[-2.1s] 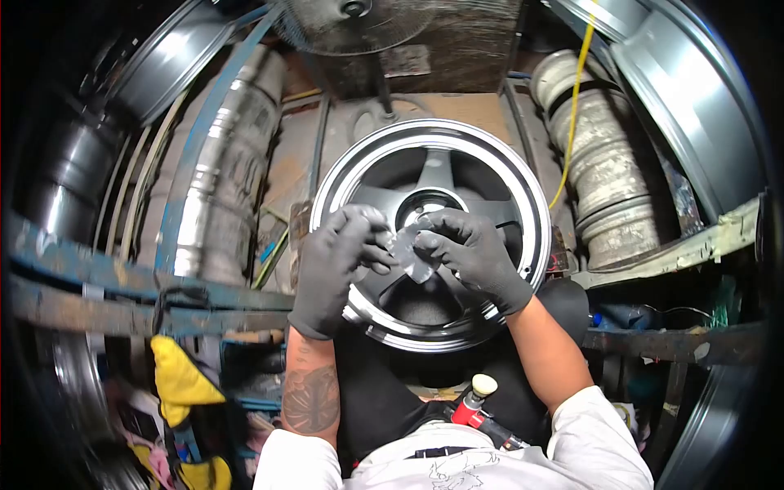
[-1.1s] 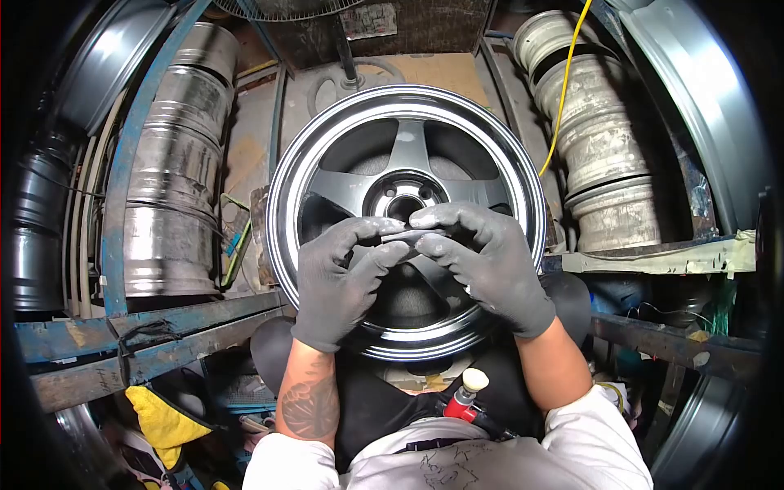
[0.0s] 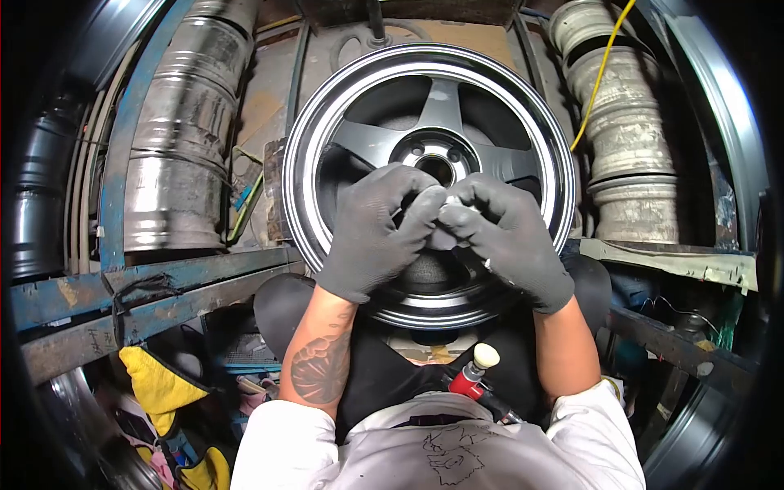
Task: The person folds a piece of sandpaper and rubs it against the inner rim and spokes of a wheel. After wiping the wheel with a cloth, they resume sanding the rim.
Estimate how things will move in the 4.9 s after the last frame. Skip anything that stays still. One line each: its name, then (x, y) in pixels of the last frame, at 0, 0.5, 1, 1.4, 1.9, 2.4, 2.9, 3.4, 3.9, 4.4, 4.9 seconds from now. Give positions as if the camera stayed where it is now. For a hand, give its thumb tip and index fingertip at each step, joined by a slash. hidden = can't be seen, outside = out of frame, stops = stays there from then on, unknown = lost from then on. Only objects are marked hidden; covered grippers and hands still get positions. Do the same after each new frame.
gray sandpaper with yellow backing: (441, 230) (443, 221) (433, 231) (428, 228) (422, 230) (422, 224) (419, 221) (418, 244) (434, 224) stops
left hand: (438, 195)/(428, 192) (443, 190)/(435, 196) (434, 184)/(431, 195) (428, 187)/(422, 193) (426, 189)/(423, 193) (431, 198)/(426, 185) (433, 234)/(411, 171) (418, 212)/(414, 226) (430, 191)/(425, 193) (430, 194)/(422, 194) (427, 197)/(420, 195)
right hand: (444, 208)/(443, 214) (446, 206)/(450, 218) (441, 203)/(441, 218) (432, 208)/(438, 220) (435, 214)/(438, 213) (436, 214)/(440, 207) (444, 203)/(425, 211) (434, 213)/(425, 212) (443, 180)/(429, 183) (446, 183)/(431, 183) (440, 186)/(431, 191)

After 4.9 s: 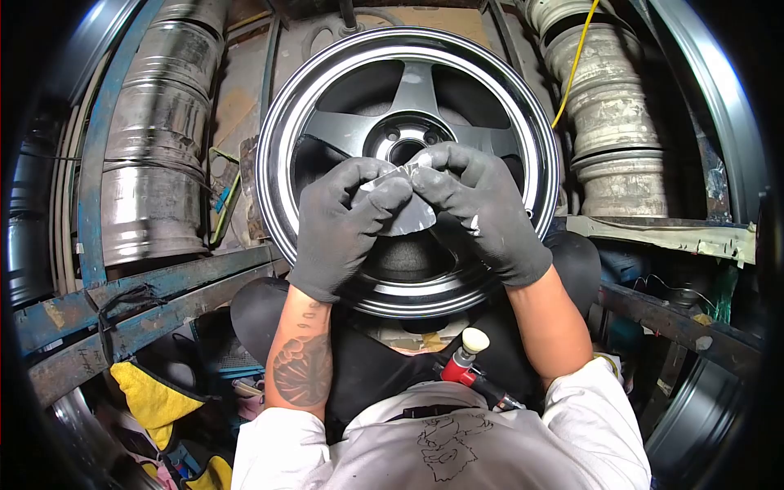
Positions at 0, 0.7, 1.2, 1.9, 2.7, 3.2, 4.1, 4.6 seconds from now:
gray sandpaper with yellow backing: (408, 208) (397, 196) (390, 195) (376, 194) (344, 176) (386, 158) (389, 173) (401, 200)
left hand: (401, 181)/(395, 180) (406, 186)/(395, 176) (399, 186)/(390, 179) (407, 203)/(390, 191) (369, 176)/(356, 165) (371, 174)/(381, 162) (374, 170)/(359, 145) (382, 181)/(379, 174)
right hand: (414, 168)/(405, 174) (417, 169)/(406, 170) (415, 166)/(404, 174) (413, 170)/(407, 180) (520, 113)/(507, 113) (407, 166)/(404, 157) (396, 192)/(401, 152) (410, 174)/(407, 168)

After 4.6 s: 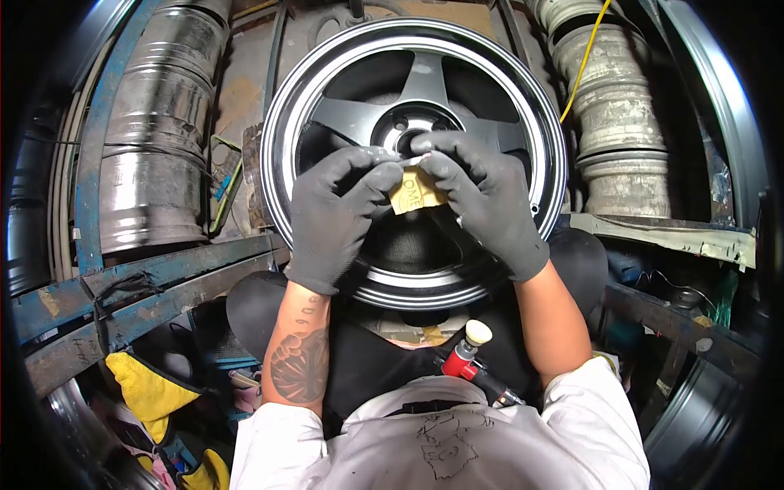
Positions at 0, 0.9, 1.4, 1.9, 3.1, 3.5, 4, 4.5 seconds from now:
gray sandpaper with yellow backing: (414, 187) (406, 199) (413, 203) (408, 199) (384, 173) (381, 184) (377, 181) (365, 187)
small white cloth: hidden hidden hidden hidden hidden (390, 202) (387, 209) (383, 216)
left hand: (396, 166)/(392, 160) (386, 169)/(380, 164) (394, 183)/(388, 165) (393, 183)/(386, 170) (384, 170)/(368, 135) (380, 177)/(366, 130) (377, 176)/(361, 124) (326, 155)/(322, 102)
right hand: (425, 160)/(420, 155) (416, 168)/(404, 162) (418, 172)/(405, 166) (413, 168)/(403, 170) (404, 187)/(400, 166) (398, 194)/(390, 185) (394, 194)/(388, 181) (388, 210)/(374, 192)

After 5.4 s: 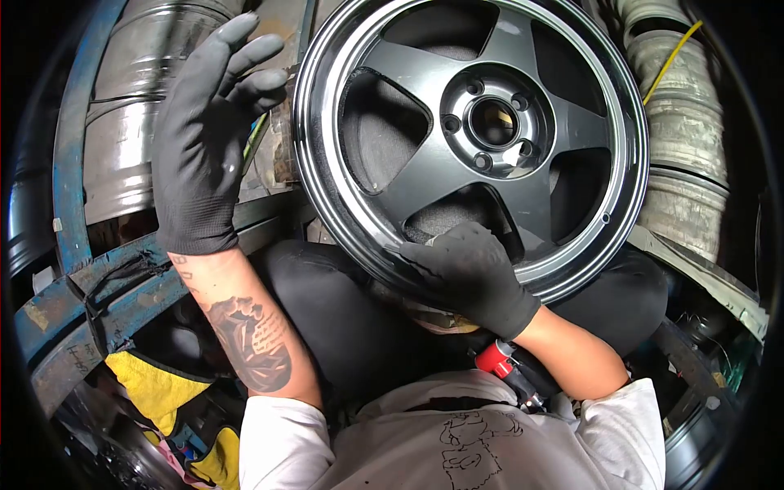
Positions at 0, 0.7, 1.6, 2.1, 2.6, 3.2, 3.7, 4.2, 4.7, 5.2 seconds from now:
left hand: (200, 58)/(246, 24) (250, 29)/(281, 21) (306, 12)/(328, 17) (328, 11)/(347, 16) (326, 9)/(347, 15) (219, 21)/outside (235, 7)/outside (229, 22)/(264, 2) (244, 20)/(284, 6) (225, 25)/(266, 2)
right hand: (418, 275)/(410, 254) (425, 266)/(409, 248) (423, 265)/(412, 252) (423, 273)/(411, 257) (423, 274)/(412, 256) (421, 275)/(414, 261) (420, 272)/(409, 255) (432, 265)/(409, 245) (427, 258)/(412, 248) (423, 263)/(415, 258)

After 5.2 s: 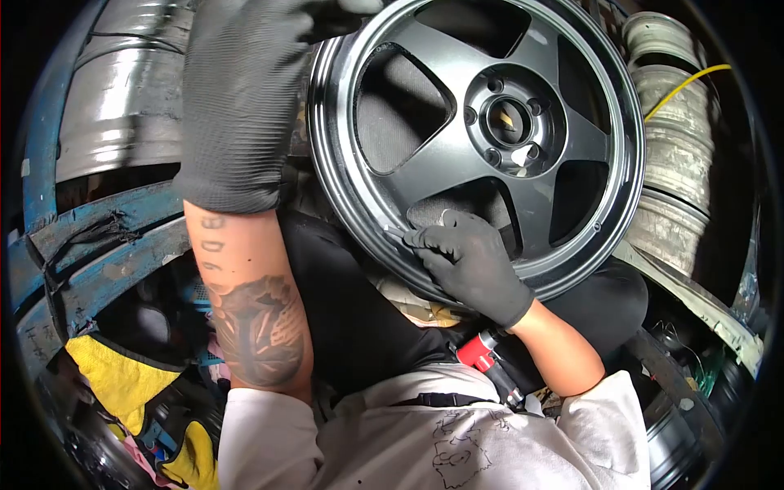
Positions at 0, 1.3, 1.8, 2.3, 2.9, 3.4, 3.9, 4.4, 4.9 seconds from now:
gray sandpaper with yellow backing: (397, 233) (398, 235) (406, 239) (517, 154) (576, 177) (567, 190) (564, 189) (559, 187) (542, 169)
small white cloth: hidden hidden hidden hidden hidden (592, 154) (587, 152) (605, 139) (577, 168)
left hand: outside outside outside (506, 152)/(487, 137) (562, 189)/(549, 177) (569, 203)/(545, 214) (569, 195)/(543, 215) (563, 180)/(548, 198) (542, 134)/(539, 147)
right hand: (430, 251)/(421, 245) (423, 270)/(410, 241) (419, 261)/(416, 248) (532, 188)/(536, 159) (591, 188)/(579, 157) (599, 180)/(557, 163) (588, 172)/(553, 152) (573, 192)/(586, 139) (562, 190)/(542, 177)

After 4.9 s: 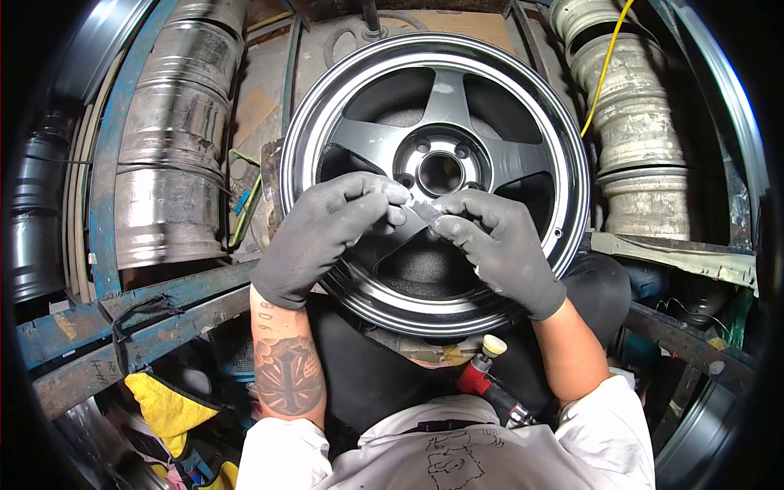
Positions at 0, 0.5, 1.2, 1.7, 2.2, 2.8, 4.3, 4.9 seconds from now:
gray sandpaper with yellow backing: (425, 213) (419, 214) (378, 283) (369, 293) (368, 294) (369, 295) (358, 283) (365, 249)
small white cloth: (441, 203) (419, 240) hidden hidden hidden hidden hidden hidden
left hand: (387, 197)/(405, 202) (406, 213)/(401, 201) (300, 161)/(302, 142) (285, 141)/(293, 125) (290, 129)/(298, 122) (304, 135)/(313, 122) (276, 143)/(289, 123) (353, 244)/(348, 228)
right hand: (443, 223)/(432, 218) (425, 233)/(415, 212) (396, 290)/(386, 277) (390, 305)/(373, 290) (388, 306)/(371, 290) (400, 307)/(371, 292) (374, 294)/(376, 291) (385, 263)/(379, 251)

